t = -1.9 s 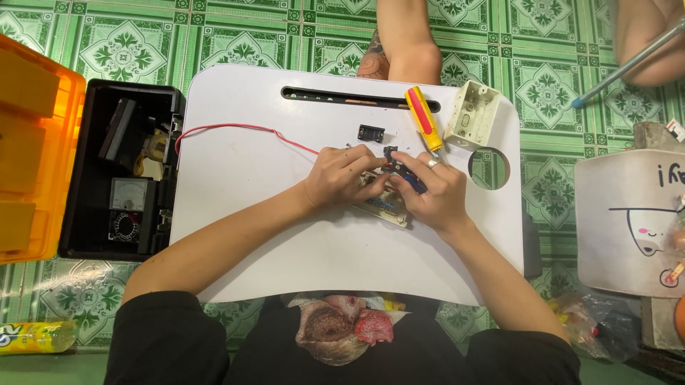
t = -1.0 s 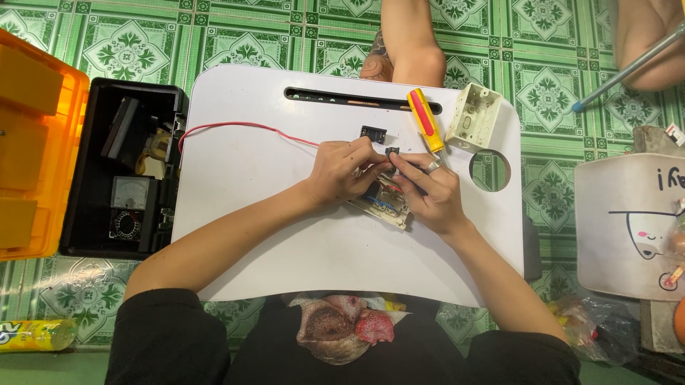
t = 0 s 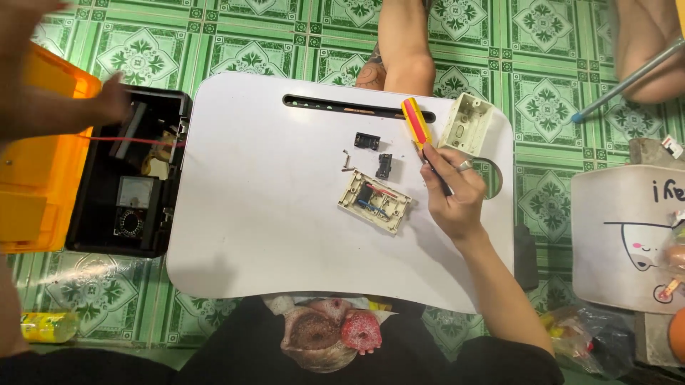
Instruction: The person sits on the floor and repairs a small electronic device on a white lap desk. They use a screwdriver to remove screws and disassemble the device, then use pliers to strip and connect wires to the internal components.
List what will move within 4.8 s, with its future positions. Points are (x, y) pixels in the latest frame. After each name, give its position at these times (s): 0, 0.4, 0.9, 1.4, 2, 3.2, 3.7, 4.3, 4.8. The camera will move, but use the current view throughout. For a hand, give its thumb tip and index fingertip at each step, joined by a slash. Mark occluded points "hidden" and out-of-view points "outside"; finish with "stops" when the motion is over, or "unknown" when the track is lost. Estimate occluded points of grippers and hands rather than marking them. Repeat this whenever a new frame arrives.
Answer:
red wire: (123, 139) (132, 242) (143, 227) stops
blue-handled cutting pliers: (438, 178) (437, 179) (412, 169) (400, 175) (391, 178) (389, 194) (385, 195) (385, 192) (418, 173)
left hand: (107, 85)/(94, 68) (146, 142)/(132, 144) (348, 179)/(352, 147) (377, 184)/(379, 167) (368, 180)/(373, 168) (365, 177)/(372, 166) (366, 188)/(368, 170) (362, 187)/(364, 169) (355, 168)/(349, 147)
right hand: (426, 167)/(426, 147) (424, 167)/(423, 148) (397, 180)/(387, 163) (388, 186)/(375, 170) (383, 193)/(366, 174) (381, 194)/(379, 159) (378, 196)/(372, 164) (378, 195)/(370, 165) (408, 174)/(412, 158)

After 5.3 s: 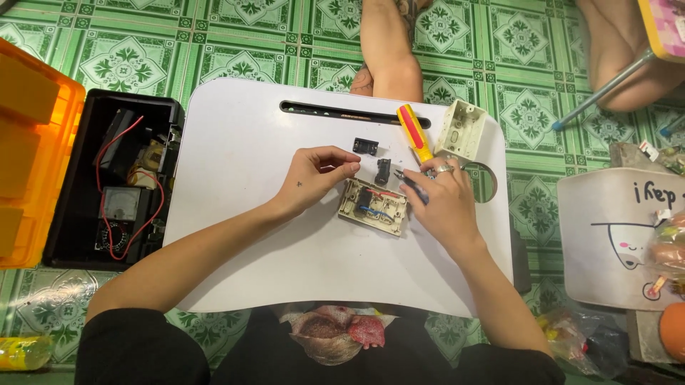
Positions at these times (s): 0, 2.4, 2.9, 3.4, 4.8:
blue-handled cutting pliers: (413, 185) (432, 189) stops

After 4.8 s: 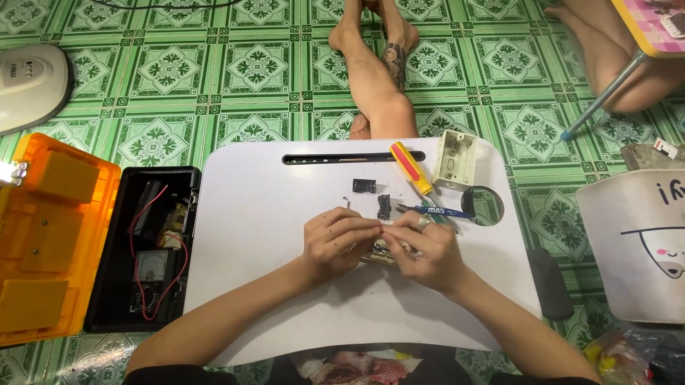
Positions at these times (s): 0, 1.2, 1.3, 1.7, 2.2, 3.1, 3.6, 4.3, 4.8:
blue-handled cutting pliers: (428, 213) (420, 220) (420, 220) (428, 204) (413, 229) (410, 232) (410, 232) (410, 235) (405, 234)
left hand: (375, 229)/(380, 230) (352, 191)/(355, 187) (351, 191)/(355, 186) (356, 195)/(354, 184) (365, 215)/(358, 193) (368, 219)/(361, 195) (368, 219)/(361, 192) (369, 224)/(365, 184) (371, 225)/(359, 179)
right hand: (385, 233)/(380, 229) (431, 248)/(429, 210) (431, 245)/(428, 209) (439, 222)/(420, 199) (404, 232)/(394, 219) (399, 235)/(391, 222) (398, 235)/(390, 222) (397, 235)/(387, 230) (398, 231)/(386, 232)

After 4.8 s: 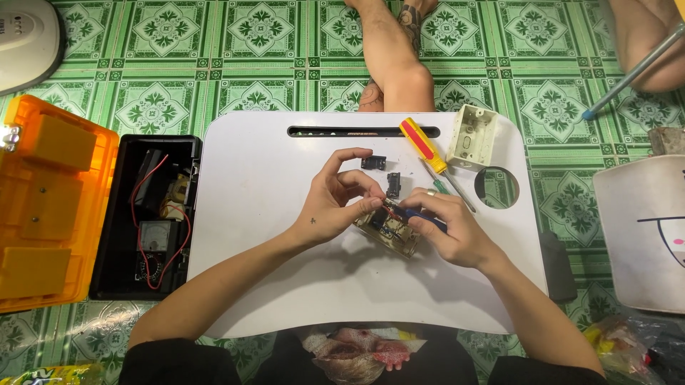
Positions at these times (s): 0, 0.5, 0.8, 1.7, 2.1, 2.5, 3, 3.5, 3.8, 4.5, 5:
blue-handled cutting pliers: (421, 216) (417, 217) (413, 218) (413, 218) (412, 217) (411, 218) (411, 216) (415, 217) (430, 191) (430, 189) (429, 196)
left hand: (383, 204)/(372, 154) (384, 209)/(372, 160) (380, 208)/(368, 155) (382, 210)/(372, 156) (381, 209)/(372, 156) (383, 213)/(376, 160) (381, 207)/(373, 157) (379, 203)/(370, 154) (373, 193)/(375, 163) (372, 199)/(382, 200) (375, 204)/(381, 206)
right hand: (412, 212)/(398, 212) (413, 216)/(397, 220) (412, 215)/(396, 223) (408, 214)/(393, 227) (411, 216)/(396, 221) (412, 219)/(395, 223) (407, 218)/(389, 223) (414, 217)/(394, 222) (428, 195)/(417, 189) (425, 199)/(433, 173) (429, 212)/(435, 180)

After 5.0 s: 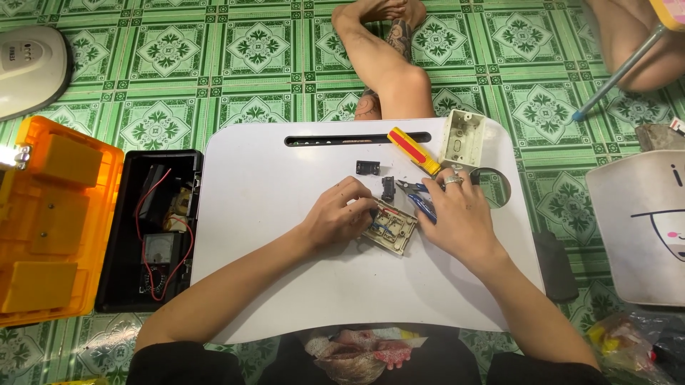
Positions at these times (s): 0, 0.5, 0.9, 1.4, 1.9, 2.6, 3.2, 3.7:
left hand: (370, 207)/(374, 209) (370, 206)/(379, 206) (371, 207)/(381, 207) (378, 223)/(392, 214) (385, 225)/(389, 219) (383, 237)/(391, 202) (377, 243)/(394, 203) (389, 243)/(389, 199)
right hand: (422, 214)/(427, 183) (421, 218)/(424, 188) (419, 198)/(417, 190) (391, 218)/(392, 223) (390, 230)/(389, 229) (423, 192)/(426, 190) (428, 198)/(431, 203) (425, 204)/(417, 185)

